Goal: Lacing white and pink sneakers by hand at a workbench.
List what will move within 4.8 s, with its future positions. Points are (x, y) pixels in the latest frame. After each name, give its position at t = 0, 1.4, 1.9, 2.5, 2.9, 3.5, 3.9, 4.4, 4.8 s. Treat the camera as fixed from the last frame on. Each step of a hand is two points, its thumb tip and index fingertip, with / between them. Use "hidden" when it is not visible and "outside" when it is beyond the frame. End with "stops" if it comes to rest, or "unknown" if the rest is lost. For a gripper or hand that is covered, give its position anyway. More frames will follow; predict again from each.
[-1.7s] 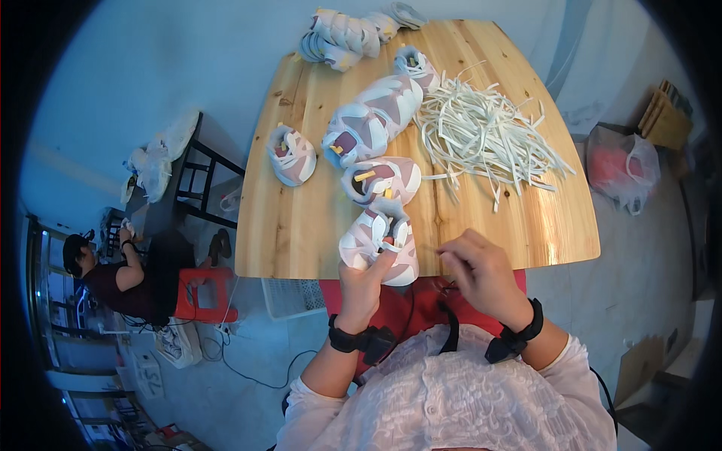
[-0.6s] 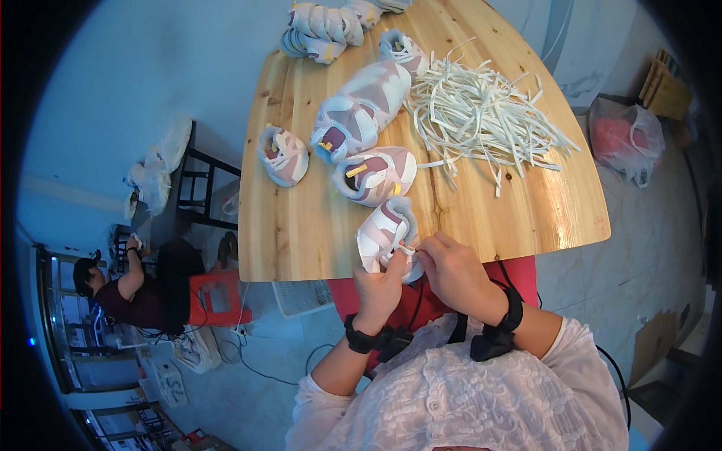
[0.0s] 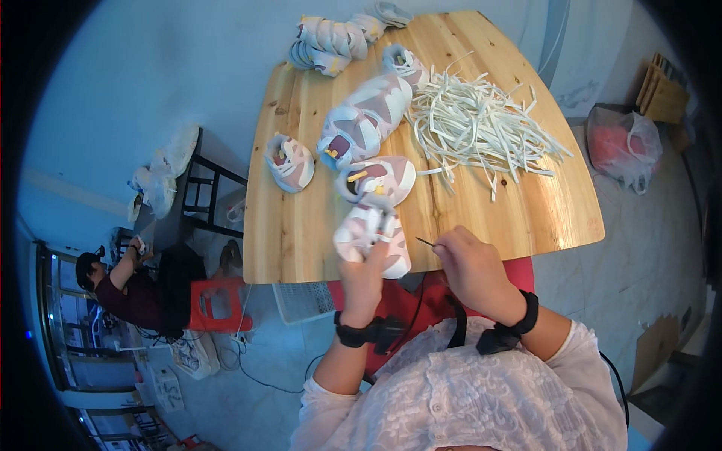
white and pink sneaker upper: (371, 238) (419, 243) (389, 234) (392, 240) (389, 249) (394, 248) (394, 250) (388, 237) (386, 229)
green-handled lacing awl: (433, 245) hidden (429, 252) (427, 243) (431, 236) (423, 240) (427, 235) (411, 253) (441, 225)
left hand: (382, 241)/(369, 221) (393, 254)/(392, 228) (385, 248)/(384, 230) (387, 247)/(385, 228) (378, 252)/(380, 232) (421, 269)/(406, 238) (422, 270)/(409, 241) (397, 258)/(399, 246) (389, 254)/(382, 228)
right hand: (441, 252)/(447, 250) (441, 247)/(444, 232) (421, 252)/(423, 243) (414, 251)/(412, 243) (417, 246)/(411, 232) (415, 252)/(417, 248) (416, 251)/(420, 241) (404, 261)/(411, 252) (419, 228)/(428, 201)

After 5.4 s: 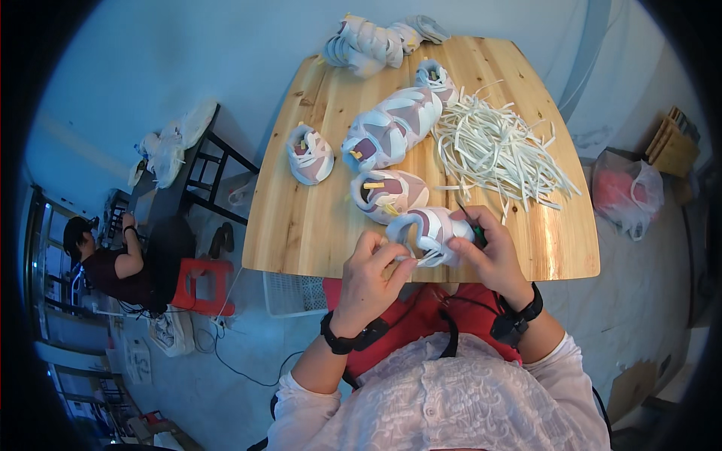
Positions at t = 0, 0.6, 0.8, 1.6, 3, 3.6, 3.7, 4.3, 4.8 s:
white and pink sneaker upper: (431, 236) (410, 238) (401, 244) (386, 234) (405, 233) (391, 241) (393, 240) (389, 244) (383, 246)
green-handled lacing awl: (475, 228) (404, 239) (399, 241) (382, 245) (424, 271) (405, 249) (404, 251) (407, 255) (401, 255)
left hand: (406, 263)/(404, 251) (396, 257)/(396, 251) (380, 259)/(380, 251) (367, 244)/(362, 237) (400, 274)/(403, 263) (388, 266)/(395, 262) (390, 265)/(398, 261) (389, 270)/(395, 264) (386, 273)/(393, 267)
right hand: (450, 245)/(455, 218) (417, 244)/(413, 237) (405, 246)/(401, 237) (392, 253)/(392, 243) (419, 264)/(413, 255) (414, 258)/(414, 254) (411, 258)/(411, 253) (410, 259)/(412, 253) (404, 264)/(410, 259)

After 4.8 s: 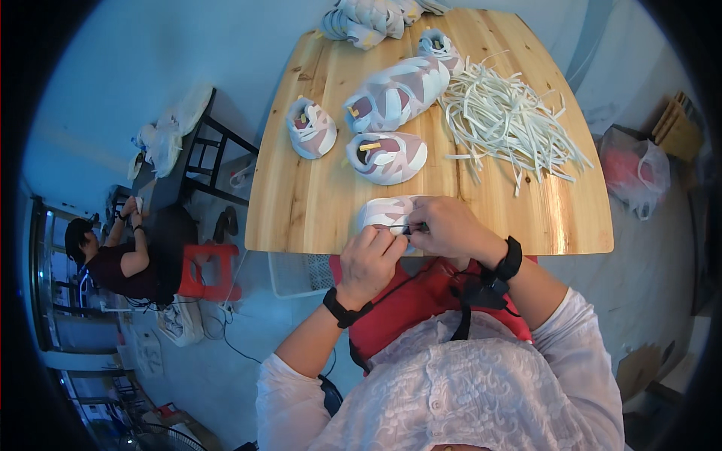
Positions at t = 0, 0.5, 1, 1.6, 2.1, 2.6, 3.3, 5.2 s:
green-handled lacing awl: (411, 228) (408, 235) (403, 236) (419, 254) (422, 249) (425, 238) (419, 248) (420, 250)
left hand: (396, 247)/(403, 240) (393, 250)/(401, 244) (394, 254)/(400, 247) (392, 257)/(398, 251) (394, 257)/(398, 254) (392, 257)/(399, 252) (388, 259)/(397, 252) (391, 264)/(398, 256)
right hand: (414, 237)/(420, 232) (414, 240)/(417, 236) (409, 241)/(413, 235) (425, 251)/(419, 242) (417, 248)/(417, 239) (424, 250)/(422, 241) (433, 251)/(433, 247) (430, 254)/(434, 248)

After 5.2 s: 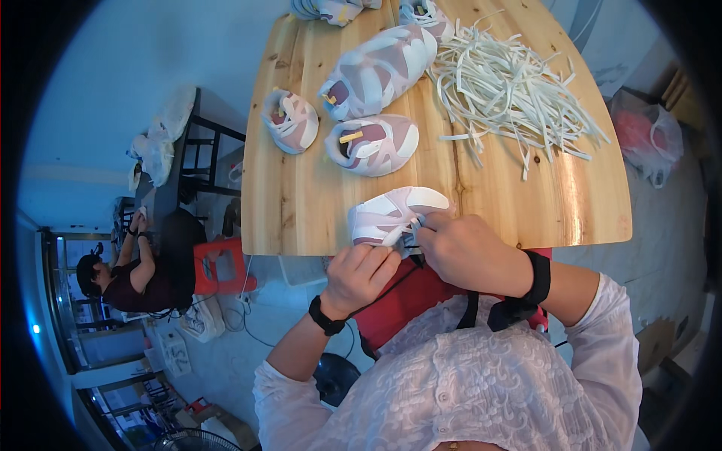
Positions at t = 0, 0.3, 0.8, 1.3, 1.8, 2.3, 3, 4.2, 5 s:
white and pink sneaker upper: (393, 218) (388, 209) (391, 195) (397, 223) (399, 227) (411, 234) (415, 235) (412, 253) (364, 224)
green-handled lacing awl: (419, 247) (422, 231) (422, 194) (435, 205) (412, 219) (433, 204) (425, 204) (426, 220) (428, 200)
left hand: (389, 261)/(395, 253) (398, 258)/(400, 244) (375, 207)/(387, 187) (381, 201)/(388, 189) (389, 203)/(396, 196) (398, 211)/(395, 206) (398, 215)/(394, 209) (397, 232)/(398, 216) (344, 239)/(348, 202)
right hand: (429, 250)/(434, 244) (432, 241)/(433, 227) (414, 207)/(413, 172) (417, 216)/(410, 189) (423, 220)/(415, 210) (418, 212)/(420, 208) (417, 215)/(418, 211) (411, 235)/(405, 220) (409, 213)/(389, 203)

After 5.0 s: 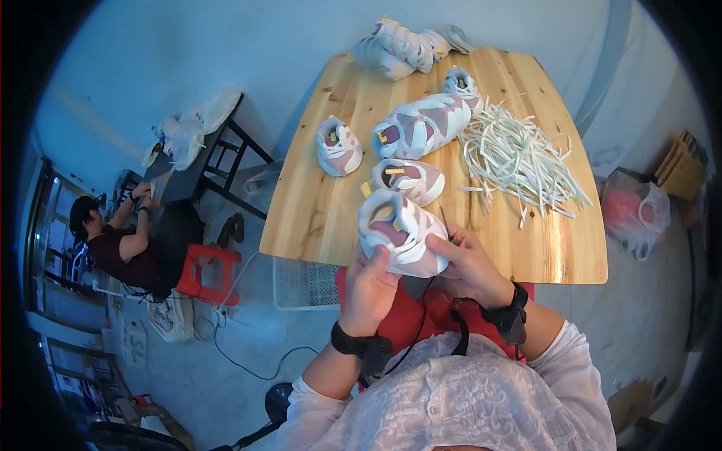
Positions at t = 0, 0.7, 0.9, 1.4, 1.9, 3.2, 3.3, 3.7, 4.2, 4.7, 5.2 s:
white and pink sneaker upper: (402, 233) (329, 136) stops
white and pink sneaker upper: (410, 180) (410, 180) (410, 180) (402, 184) (417, 251) (435, 237) (435, 237) (410, 229) (406, 233) (422, 232) (421, 232)
green-handled lacing awl: (447, 229) (474, 245) (490, 238) (472, 187) (427, 229) (452, 267) (457, 260) (471, 147) (467, 156) (475, 235) (476, 241)
flat white shoelace: hidden hidden hidden hidden hidden hidden hidden hidden (446, 157) (439, 237) (443, 244)
left hand: (375, 249)/(380, 223) (315, 133)/(315, 129) (316, 152)/(308, 154) (392, 187)/(383, 182) (408, 253)/(413, 236) (431, 263)/(424, 231) (426, 252)/(420, 229) (394, 226)/(396, 214) (388, 230)/(397, 217) (404, 234)/(411, 222) (405, 236)/(410, 224)
right hand: (432, 235)/(415, 229) (464, 250)/(463, 260) (475, 243)/(475, 251) (470, 178)/(473, 182) (423, 254)/(424, 220) (430, 277)/(443, 250) (435, 277)/(442, 248) (466, 153)/(474, 144) (464, 166)/(465, 169) (448, 238)/(443, 243) (452, 242)/(449, 248)

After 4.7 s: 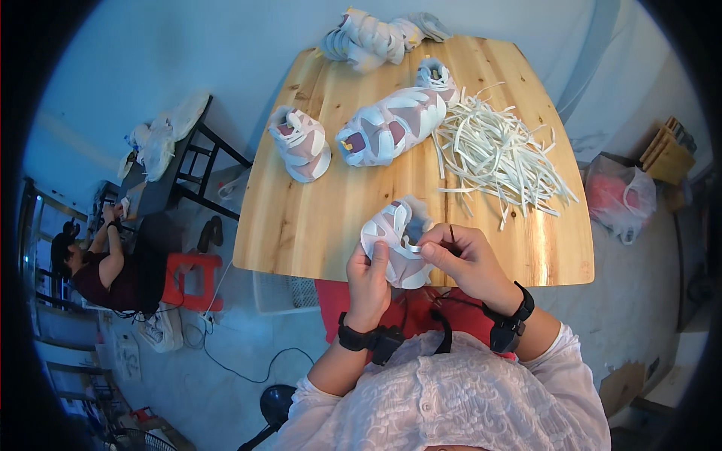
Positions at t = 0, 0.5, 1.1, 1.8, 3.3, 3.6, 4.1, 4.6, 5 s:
green-handled lacing awl: (453, 245) (456, 247) (448, 245) (438, 244) (416, 253) (420, 256) (427, 256) (425, 261) (432, 263)
flat white shoelace: (415, 248) (421, 250) (411, 251) (410, 252) (401, 252) (402, 252) (405, 254) (411, 262) (413, 259)
left hand: (379, 241)/(386, 227) (380, 244)/(385, 230) (388, 244)/(387, 230) (390, 252)/(390, 238) (380, 249)/(386, 234) (380, 249)/(388, 235) (393, 258)/(395, 243) stops
right hand: (424, 249)/(420, 253) (430, 249)/(427, 254) (430, 248)/(436, 237) (417, 255)/(421, 255) (418, 262)/(419, 255) (419, 262)/(423, 257) (423, 261)/(423, 256) (424, 268)/(428, 261) (428, 268)/(432, 262)

